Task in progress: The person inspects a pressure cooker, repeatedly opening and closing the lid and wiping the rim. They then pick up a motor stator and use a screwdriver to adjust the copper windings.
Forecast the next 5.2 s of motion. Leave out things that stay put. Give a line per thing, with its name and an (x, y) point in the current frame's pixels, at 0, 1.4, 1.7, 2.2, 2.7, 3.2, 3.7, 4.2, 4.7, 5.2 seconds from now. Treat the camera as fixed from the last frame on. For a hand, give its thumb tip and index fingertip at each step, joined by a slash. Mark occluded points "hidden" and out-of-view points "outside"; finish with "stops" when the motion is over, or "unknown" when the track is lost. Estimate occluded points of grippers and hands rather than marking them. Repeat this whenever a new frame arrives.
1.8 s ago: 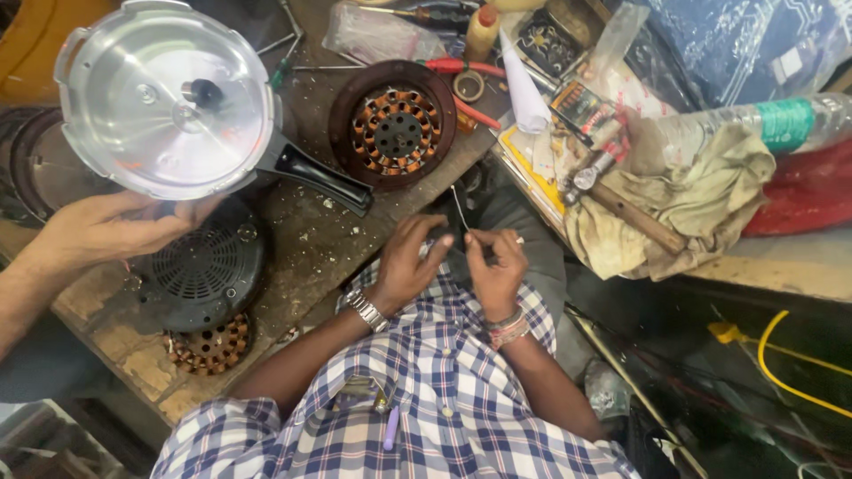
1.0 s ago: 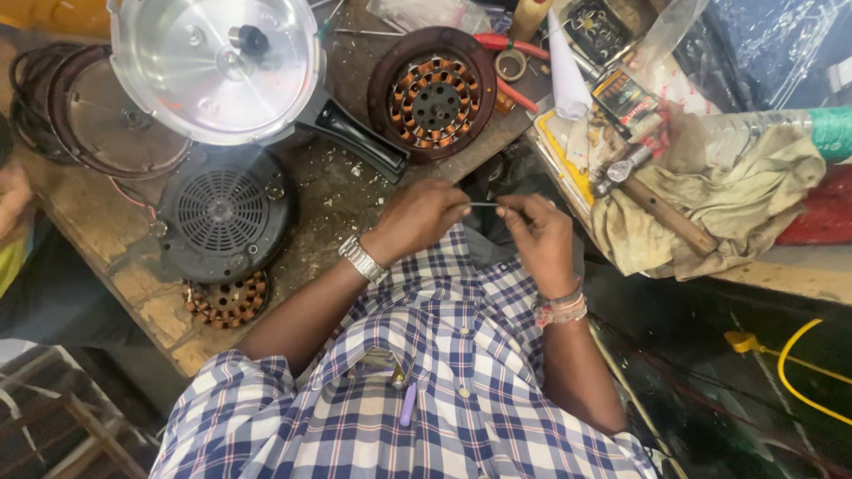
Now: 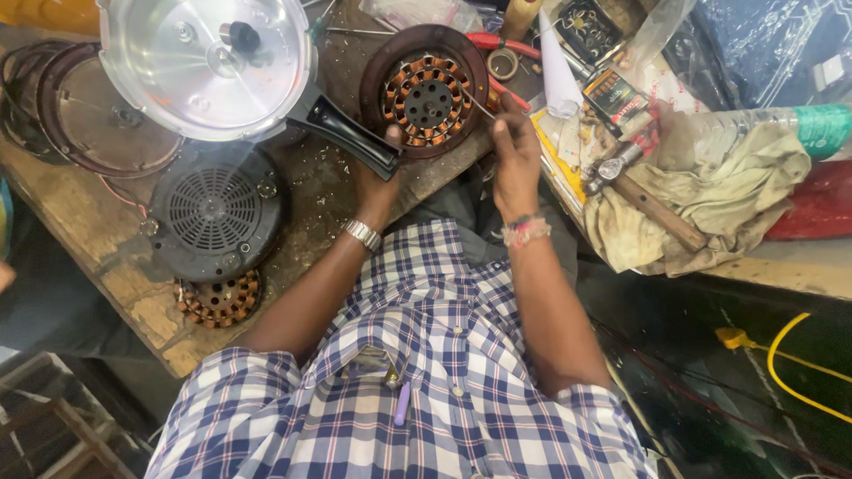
copper-wound motor stator in round maroon housing: (425, 94) (451, 114) (448, 114) (457, 115) (456, 116) (452, 119) (447, 122) (447, 120) stops
thin metal wire: (479, 105) (497, 149) (489, 154) (475, 152) (471, 149) (462, 150) (455, 153) (470, 141) (450, 129) (446, 119)
left hand: (398, 134)/(383, 138) (424, 100)/(405, 66) (418, 102)/(398, 68) (429, 108)/(409, 73) (430, 109)/(410, 74) (424, 110)/(404, 75) (419, 108)/(400, 75) (424, 102)/(407, 67) (435, 89)/(424, 57) (433, 85)/(422, 53)
right hand: (498, 126)/(498, 122) (517, 163)/(523, 159) (510, 168)/(516, 166) (491, 162)/(500, 161) (484, 158)/(491, 159) (470, 159)/(477, 158) (459, 160)/(468, 159) (493, 156)/(496, 149) (471, 135)/(469, 123) (467, 141)/(467, 129)

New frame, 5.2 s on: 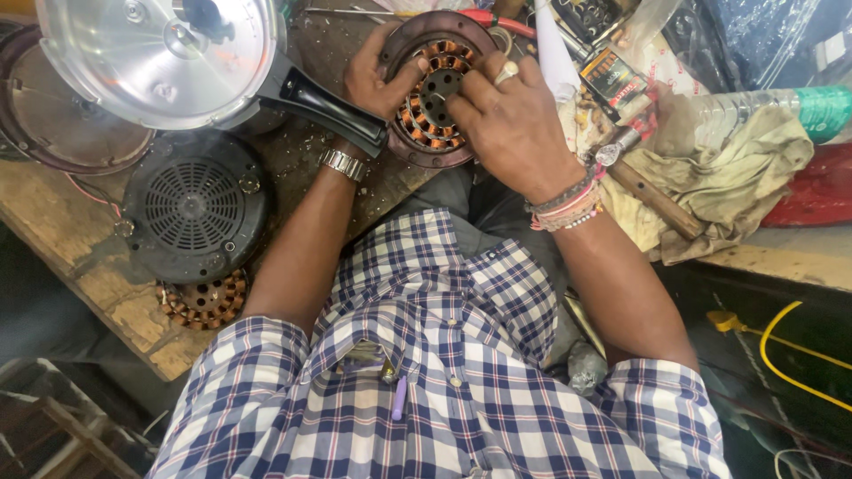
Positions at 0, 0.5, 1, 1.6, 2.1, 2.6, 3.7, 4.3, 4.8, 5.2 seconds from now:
thin metal wire: (439, 96) (438, 104) (438, 99) (437, 93) (436, 98) hidden (467, 109) (475, 146) (465, 134) (454, 130)
left hand: (423, 61)/(411, 26) (423, 61)/(409, 24) (423, 62)/(411, 25) (422, 62)/(408, 25) (422, 61)/(407, 24) (425, 64)/(407, 25) (422, 72)/(401, 32) (421, 80)/(400, 44) stops
right hand: (462, 118)/(461, 106) (461, 124)/(458, 110) (443, 109)/(441, 92) (451, 103)/(455, 95) (449, 118)/(450, 107) (452, 132)/(457, 118) (484, 129)/(495, 128) (489, 157)/(498, 161) (466, 143)/(479, 146) (466, 140)/(475, 139)

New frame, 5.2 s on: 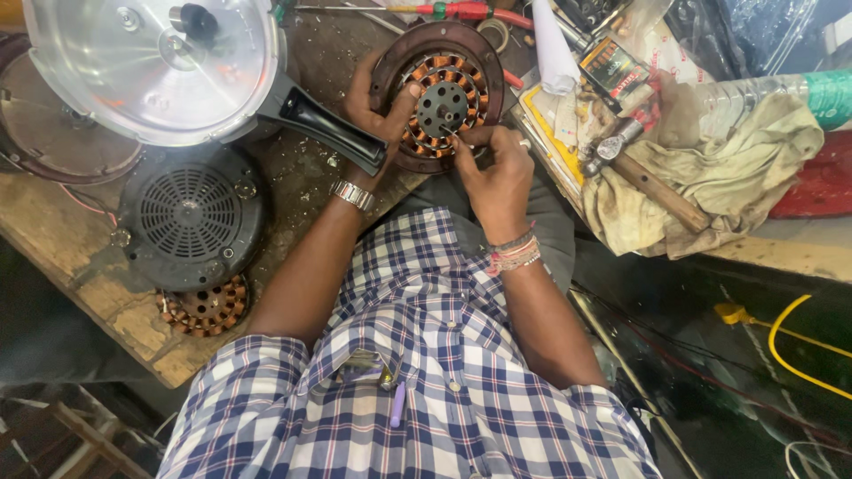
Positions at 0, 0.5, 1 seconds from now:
right hand: (461, 141)/(471, 140) (476, 146)/(488, 151) (461, 146)/(472, 144)

